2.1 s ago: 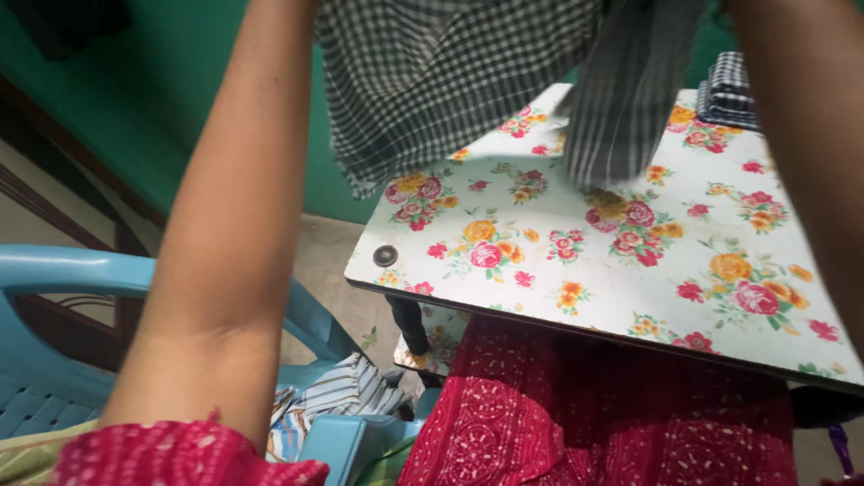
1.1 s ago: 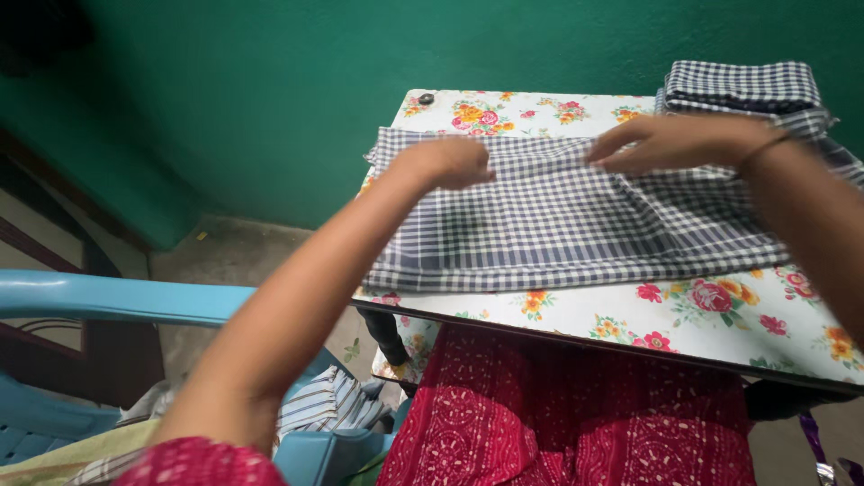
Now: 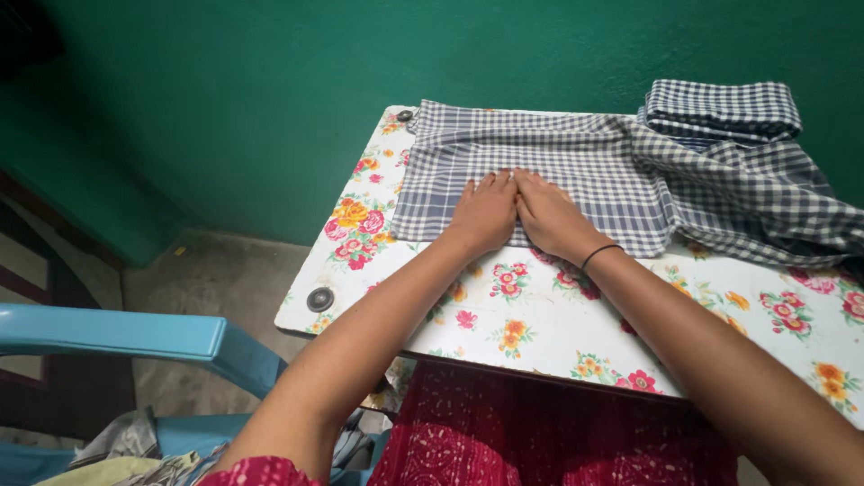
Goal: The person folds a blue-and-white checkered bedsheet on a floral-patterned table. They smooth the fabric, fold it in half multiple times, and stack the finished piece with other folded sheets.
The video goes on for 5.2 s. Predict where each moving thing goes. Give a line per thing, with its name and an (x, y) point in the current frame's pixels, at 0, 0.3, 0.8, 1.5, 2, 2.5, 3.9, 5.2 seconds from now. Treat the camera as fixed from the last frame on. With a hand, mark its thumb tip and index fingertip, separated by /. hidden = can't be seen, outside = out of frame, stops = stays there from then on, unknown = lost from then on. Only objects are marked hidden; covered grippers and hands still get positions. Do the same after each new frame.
blue-and-white checkered bedsheet: (614, 186) (611, 174) (600, 195) (568, 220) (564, 211) (548, 213) (546, 208) (563, 210)
left hand: (513, 198)/(510, 182) (471, 198)/(446, 169) (375, 206)/(363, 175) (433, 186)/(419, 162) (435, 177)/(419, 154) (453, 187)/(440, 160) (407, 184)/(383, 167) (536, 211)/(523, 182)
right hand: (517, 194)/(516, 170) (556, 201)/(580, 169) (512, 208)/(530, 179) (564, 159)/(561, 150) (659, 146)/(676, 149) (577, 154)/(571, 149) (679, 214)/(720, 191) (560, 204)/(579, 172)

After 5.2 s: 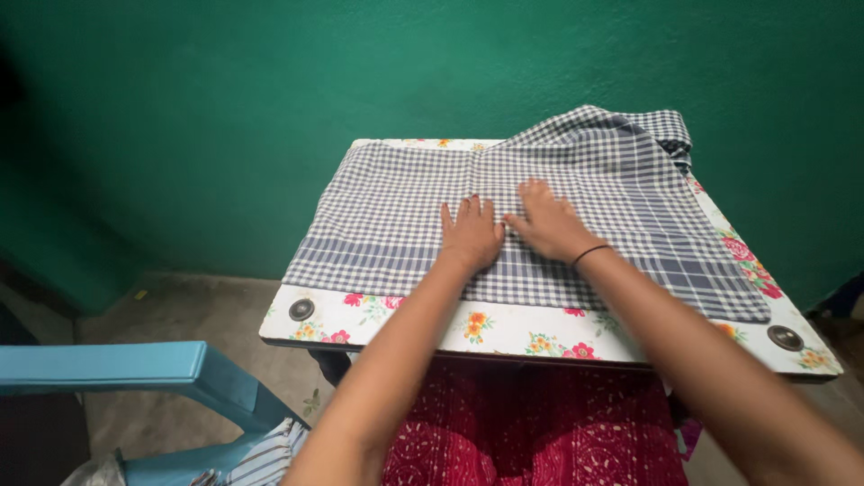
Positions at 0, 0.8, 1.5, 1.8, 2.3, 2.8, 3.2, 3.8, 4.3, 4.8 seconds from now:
blue-and-white checkered bedsheet: (520, 223) (521, 258) (541, 238) (574, 240) (541, 250) (538, 233) (549, 220) (539, 219) (536, 208) (535, 195)
left hand: (496, 225)/(483, 200) (498, 215)/(480, 193) (526, 216)/(504, 190) (564, 212)/(541, 206) (453, 192)/(440, 170) (392, 182)/(385, 165) (463, 213)/(459, 200) (382, 203)/(377, 187) (421, 221)/(417, 194) (416, 198)/(414, 187)
right hand: (516, 217)/(531, 189) (646, 175)/(661, 173) (745, 104)/(733, 76) unknown

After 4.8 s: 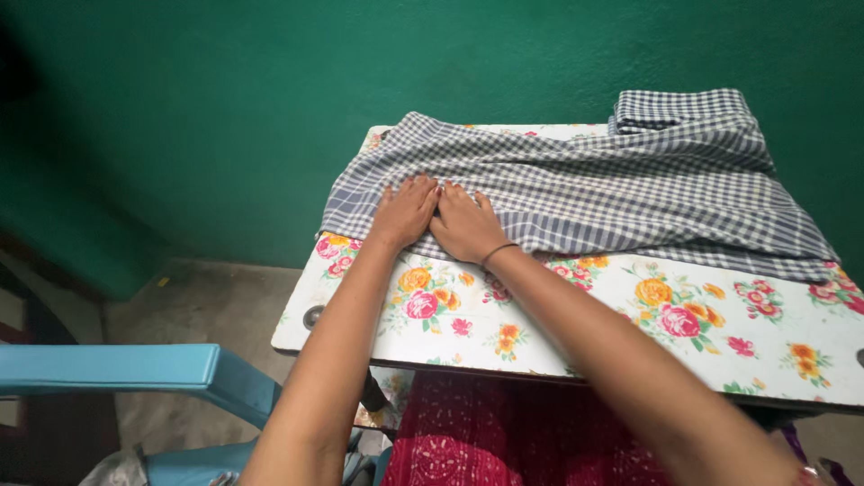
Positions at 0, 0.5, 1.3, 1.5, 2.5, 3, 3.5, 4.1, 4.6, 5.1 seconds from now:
blue-and-white checkered bedsheet: (567, 192) (551, 194) (580, 191) (542, 184) (620, 162) (583, 86) (600, 203) (601, 225) (612, 208) (635, 197)
left hand: (436, 194)/(434, 182) (475, 216)/(464, 211) (458, 190)/(455, 183) (464, 185)/(452, 188) (405, 193)/(421, 179) (307, 36)/(315, 21) (389, 66)/(380, 65) (479, 197)/(474, 179) (422, 242)/(432, 227) (428, 202)/(450, 148)
right hand: (431, 218)/(442, 187) (543, 272)/(544, 246) (528, 172)/(509, 160) (528, 187)/(534, 169) (859, 106)/(860, 107) unknown

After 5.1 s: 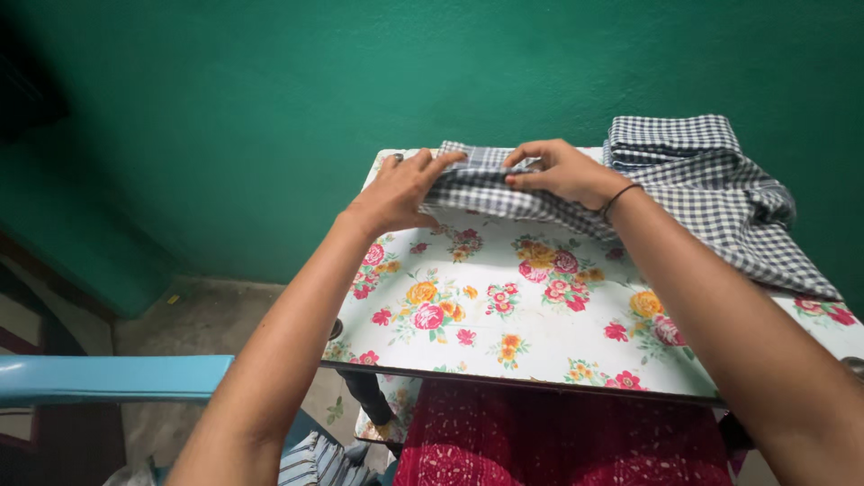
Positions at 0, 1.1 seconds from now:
left hand: (434, 215)/(455, 163) (423, 186)/(439, 145)
right hand: (511, 186)/(505, 175) (500, 172)/(496, 166)

